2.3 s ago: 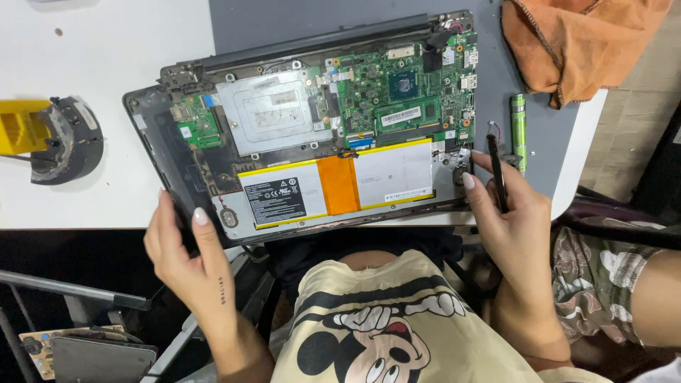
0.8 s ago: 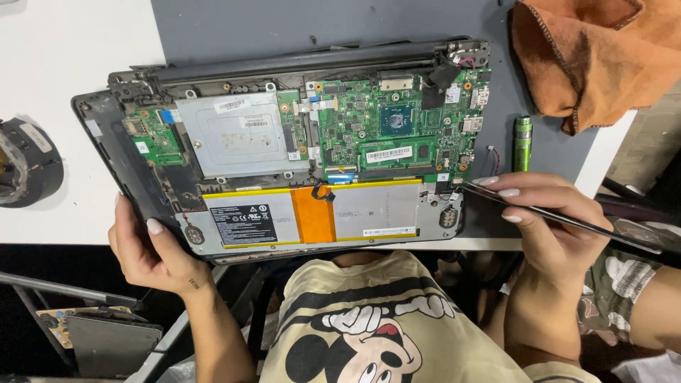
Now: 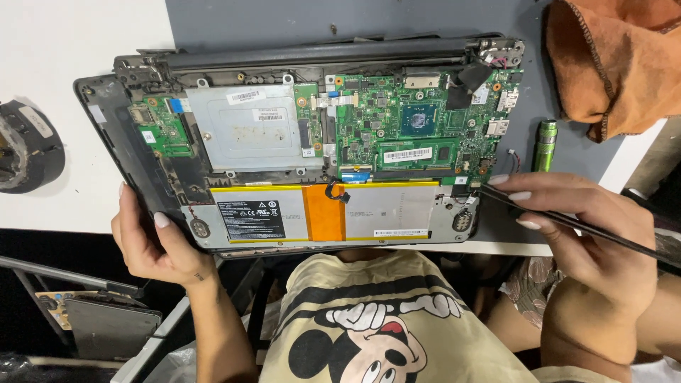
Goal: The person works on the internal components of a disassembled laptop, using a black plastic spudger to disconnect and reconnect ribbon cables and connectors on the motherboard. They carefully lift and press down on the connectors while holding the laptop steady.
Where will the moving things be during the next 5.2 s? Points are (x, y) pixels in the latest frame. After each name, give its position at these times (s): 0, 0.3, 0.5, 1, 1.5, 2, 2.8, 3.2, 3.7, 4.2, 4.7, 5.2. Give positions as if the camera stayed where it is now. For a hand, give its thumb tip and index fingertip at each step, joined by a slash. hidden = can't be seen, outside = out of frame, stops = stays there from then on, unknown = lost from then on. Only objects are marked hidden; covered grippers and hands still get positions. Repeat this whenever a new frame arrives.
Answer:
long dark metal tweezers: (580, 226) (576, 233) (566, 228) (574, 224) (576, 235) (573, 235) (576, 257) (575, 258) (558, 219) (563, 237) (570, 242) (570, 246)
right hand: (528, 218)/(522, 210) (520, 218)/(507, 204) (521, 210)/(503, 205) (531, 219)/(527, 212) (528, 221)/(523, 221) (530, 214)/(516, 215) (523, 224)/(520, 219) (523, 215)/(514, 219) (522, 211)/(535, 204) (508, 212)/(525, 207) (509, 201)/(519, 206) (528, 200)/(524, 211)

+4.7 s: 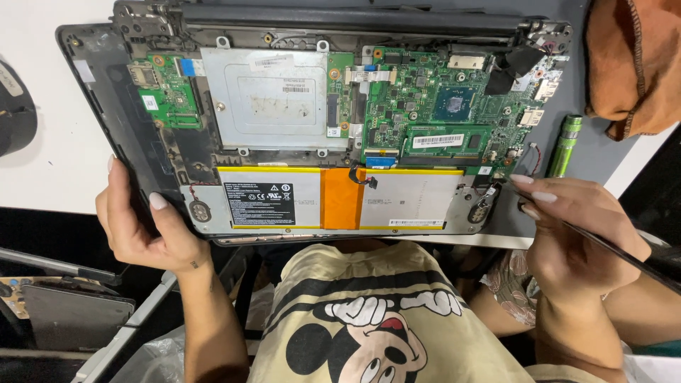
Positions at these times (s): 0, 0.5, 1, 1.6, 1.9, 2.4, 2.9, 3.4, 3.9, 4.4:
opened laptop with exposed motherboard: (328, 129) (328, 127) (322, 138) (319, 139) (319, 133) (320, 135) (340, 136) stops
long dark metal tweezers: (594, 238) (594, 242) (628, 245) (635, 203) (663, 202) (588, 225) (557, 204) (596, 210) (440, 240) (410, 224)
coin cell battery with wire lead: hidden hidden (533, 199) (533, 199) (533, 199) (533, 199) (533, 199) (533, 199) (426, 230) (393, 276)
left hand: (157, 199)/(111, 167) (158, 200)/(112, 167) (159, 204)/(114, 170) (165, 204)/(116, 173) (168, 206)/(116, 172) (160, 205)/(114, 171) (142, 208)/(106, 178) (133, 226)/(114, 196) (227, 343)/(242, 314) (398, 355)/(391, 326)
right hand: (531, 196)/(543, 201) (551, 195)/(548, 206) (666, 259)/(659, 245) outside/(656, 189) outside/(666, 187) (549, 216)/(558, 220) (514, 207)/(538, 208) (543, 203)/(556, 215) (438, 251)/(420, 242) (390, 268)/(375, 257)

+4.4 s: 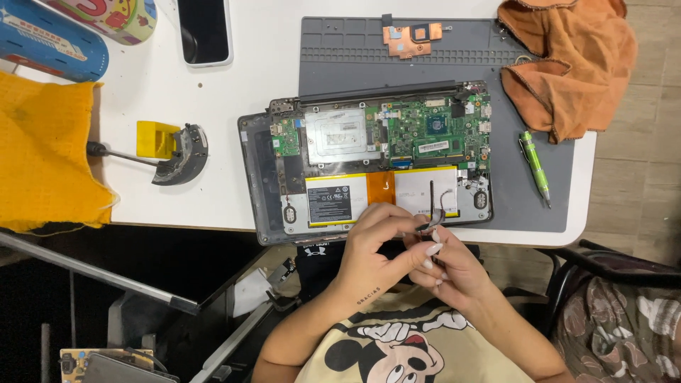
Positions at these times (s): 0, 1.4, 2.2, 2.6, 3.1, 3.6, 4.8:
long dark metal tweezers: (432, 202) (513, 243) (521, 261) (523, 252) (552, 212) (570, 195) (543, 179)
coin cell battery with wire lead: (426, 230) (441, 250) (450, 257) (460, 251) (483, 223) (488, 219) (476, 196)
left hand: (433, 242)/(425, 224) (426, 263)/(427, 258) (438, 251)/(445, 262) (461, 248)/(458, 259) (484, 226)/(488, 239) (488, 218)/(487, 239) (463, 233)/(471, 216)
right hand: (425, 239)/(412, 236) (468, 241)/(462, 233) (473, 253)/(469, 246) (477, 251)/(480, 236) (502, 207)/(503, 198) (512, 196)/(522, 192) (497, 179)/(501, 177)

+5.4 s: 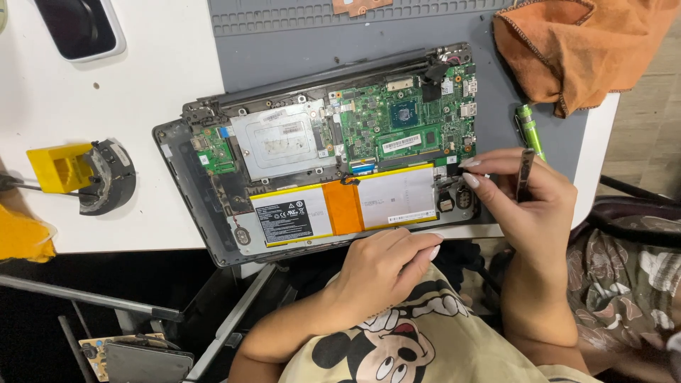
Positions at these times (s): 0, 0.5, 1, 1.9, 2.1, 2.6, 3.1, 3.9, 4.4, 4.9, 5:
long dark metal tweezers: (525, 174) (543, 162) (528, 194) (486, 156) (477, 159) (501, 157) (453, 162) (505, 148) (497, 154) (489, 158) (488, 164)
coin cell battery with wire lead: (446, 198) (449, 197) (441, 230) (444, 191) (447, 191) (447, 190) (448, 194) stops
left hand: (432, 248)/(438, 241) (422, 246)/(429, 240) (436, 237)/(423, 228) (434, 204)/(437, 198) (434, 205)/(437, 198) (435, 186)/(435, 182) (434, 189)/(436, 182) (429, 185)/(429, 187) stops
right hand: (469, 172)/(472, 171) (477, 164)/(489, 158) (472, 230)/(479, 222) (486, 150)/(479, 149) (485, 152)/(474, 141) (477, 150)/(478, 148) (476, 167)/(466, 148) (470, 143)/(471, 138) (475, 147)/(468, 143) (468, 153)/(462, 142) (470, 161)/(462, 143)

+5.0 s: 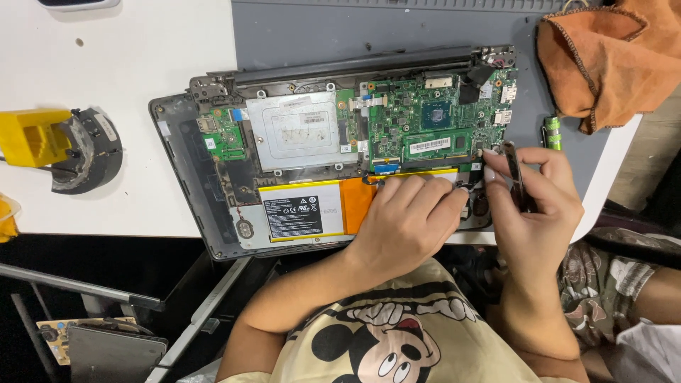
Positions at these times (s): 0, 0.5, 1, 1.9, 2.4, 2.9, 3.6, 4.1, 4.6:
long dark metal tweezers: (515, 176) (608, 200) (556, 218) (567, 185) (570, 179) (573, 186) (596, 217) (604, 252) (595, 247)
coin cell battery with wire lead: (466, 202) (467, 201) (462, 209) (462, 209) (462, 209) (462, 209) (462, 209) (466, 207) (442, 205)
left hand: (457, 193)/(459, 196) (458, 201)/(463, 203) (368, 217)/(372, 220) (442, 215)/(449, 193) (446, 218)/(454, 186) (448, 218)/(454, 186) (449, 223)/(454, 193) (468, 219)/(462, 216) (449, 214)/(451, 206)
right hand: (496, 170)/(491, 152) (650, 192)/(581, 166) (538, 198)/(532, 186) (548, 172)/(538, 170) (546, 167)/(536, 166) (543, 169)/(531, 167) (589, 202)/(565, 204) (579, 232)/(561, 231) (558, 225)/(537, 228)

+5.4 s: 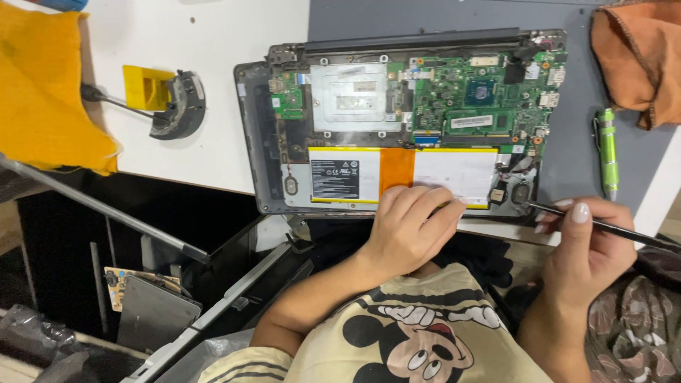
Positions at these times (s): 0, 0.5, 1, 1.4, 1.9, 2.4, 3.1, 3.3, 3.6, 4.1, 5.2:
long dark metal tweezers: (604, 227) (594, 216) (619, 229) (595, 236) (620, 249) (626, 250) (621, 246) (625, 247) (597, 240) (596, 241) (581, 192)
left hand: (454, 205)/(460, 206) (384, 204)/(388, 202) (404, 209)/(403, 213) (479, 220)/(465, 210) (491, 193)/(489, 185) (493, 194)/(492, 193) (478, 220)/(488, 213) (441, 220)/(445, 220) (380, 164)/(378, 156) (388, 172)/(392, 177) (395, 158)/(401, 156)
right hand: (584, 205)/(574, 210) (606, 202)/(592, 211) (587, 204)/(574, 216) (568, 212)/(552, 214) (594, 225)/(579, 225) (600, 225)/(583, 225) (596, 222)/(580, 223) (600, 223)/(586, 224) (568, 220)/(557, 218) (567, 220)/(555, 219) (544, 172)/(533, 173)

